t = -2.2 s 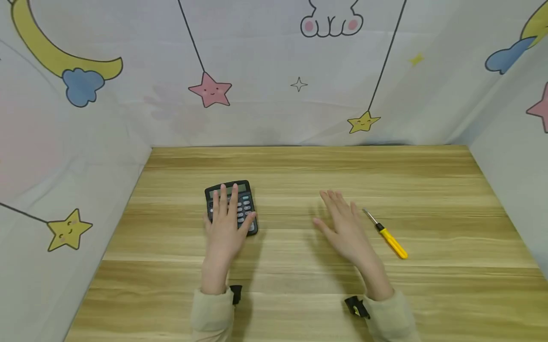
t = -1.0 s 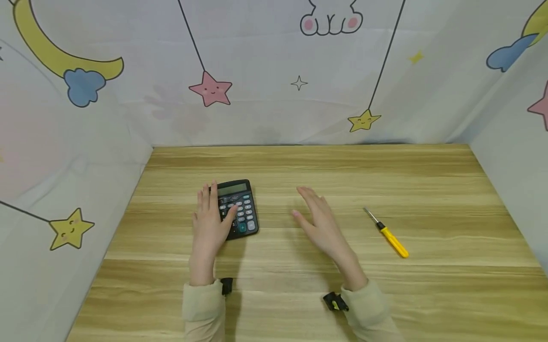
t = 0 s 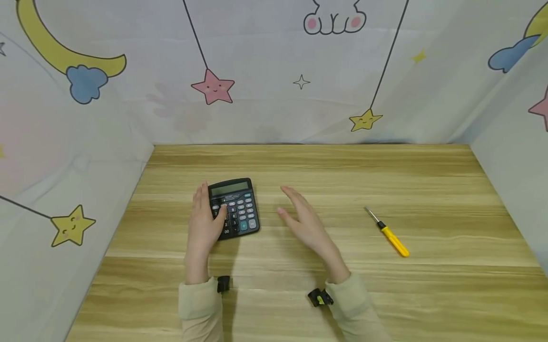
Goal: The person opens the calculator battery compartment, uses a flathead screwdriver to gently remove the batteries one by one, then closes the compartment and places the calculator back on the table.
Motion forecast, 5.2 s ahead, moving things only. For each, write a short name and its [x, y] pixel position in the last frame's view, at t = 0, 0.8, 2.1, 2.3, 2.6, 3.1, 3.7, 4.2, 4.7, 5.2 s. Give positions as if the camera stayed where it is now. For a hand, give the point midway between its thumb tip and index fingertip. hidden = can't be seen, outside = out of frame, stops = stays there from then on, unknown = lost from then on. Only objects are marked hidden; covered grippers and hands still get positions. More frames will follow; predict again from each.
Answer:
left hand: [211, 194] [208, 198] [209, 206] stops
right hand: [275, 197] [261, 200] [253, 200] [250, 201] [249, 201] stops

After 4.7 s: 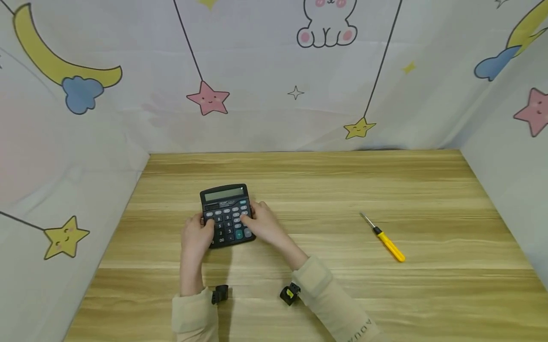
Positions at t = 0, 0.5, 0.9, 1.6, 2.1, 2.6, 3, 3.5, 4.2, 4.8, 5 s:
black calculator: [228, 216] [228, 216] [230, 217] [226, 212] [226, 211] [224, 208] [224, 206] [225, 205] [223, 206] [227, 215] [230, 217]
left hand: [202, 217] [202, 217] [204, 219] [200, 215] [199, 213] [197, 211] [196, 209] [195, 203] [195, 206] [206, 208] [206, 210]
right hand: [240, 209] [242, 208] [244, 209] [243, 203] [242, 202] [243, 196] [243, 194] [245, 196] [241, 196] [242, 199] [242, 203]

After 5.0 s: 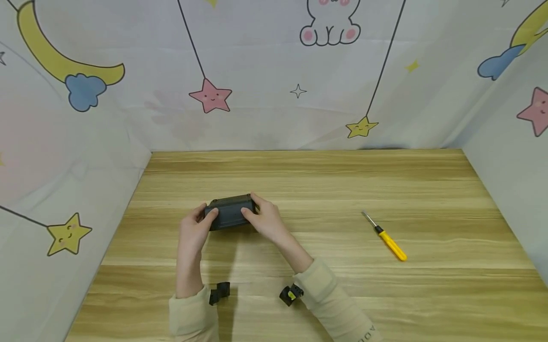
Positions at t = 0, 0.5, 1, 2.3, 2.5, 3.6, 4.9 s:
black battery cover: [230, 205] [233, 213] [235, 218] stops
left hand: [207, 205] [210, 213] [215, 218] stops
right hand: [243, 199] [244, 205] [244, 209] [246, 213] [243, 213] [233, 218] [234, 218]

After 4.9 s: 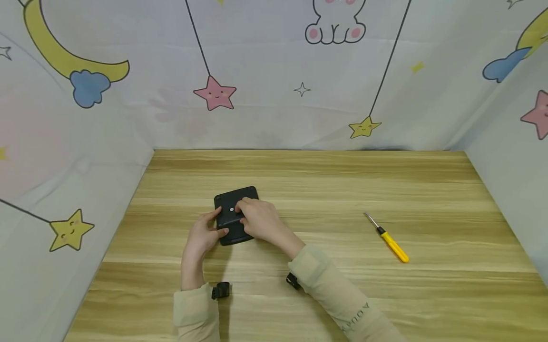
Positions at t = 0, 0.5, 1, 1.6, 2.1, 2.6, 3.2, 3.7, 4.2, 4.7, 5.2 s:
black battery cover: [235, 219] [235, 220] [234, 220] [234, 219] [238, 217] [248, 224] [259, 250] [261, 254] [262, 255] stops
right hand: [235, 216] [234, 216] [232, 214] [231, 216] [235, 218] [243, 227] [256, 241] [258, 245] [259, 245] [262, 244] [271, 242]

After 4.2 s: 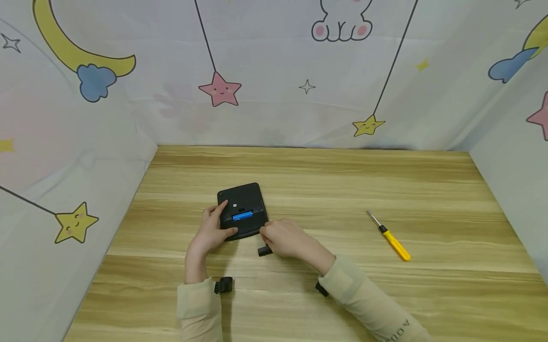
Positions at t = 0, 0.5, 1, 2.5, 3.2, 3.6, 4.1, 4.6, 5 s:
right hand: [262, 241] [265, 240] [274, 238] [347, 223] [377, 228] [381, 234] stops

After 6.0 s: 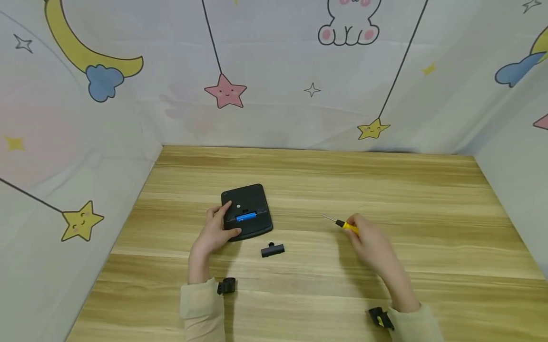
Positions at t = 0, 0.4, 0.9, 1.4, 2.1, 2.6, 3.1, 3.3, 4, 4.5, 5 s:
yellow-handled screwdriver: [351, 228] [331, 228] [310, 225] [294, 222] [282, 221] [273, 221] [262, 219] [260, 218] [275, 209] stops
right hand: [340, 227] [322, 229] [304, 228] [289, 223] [278, 220] [273, 219] [260, 217] [259, 216] [271, 211] stops

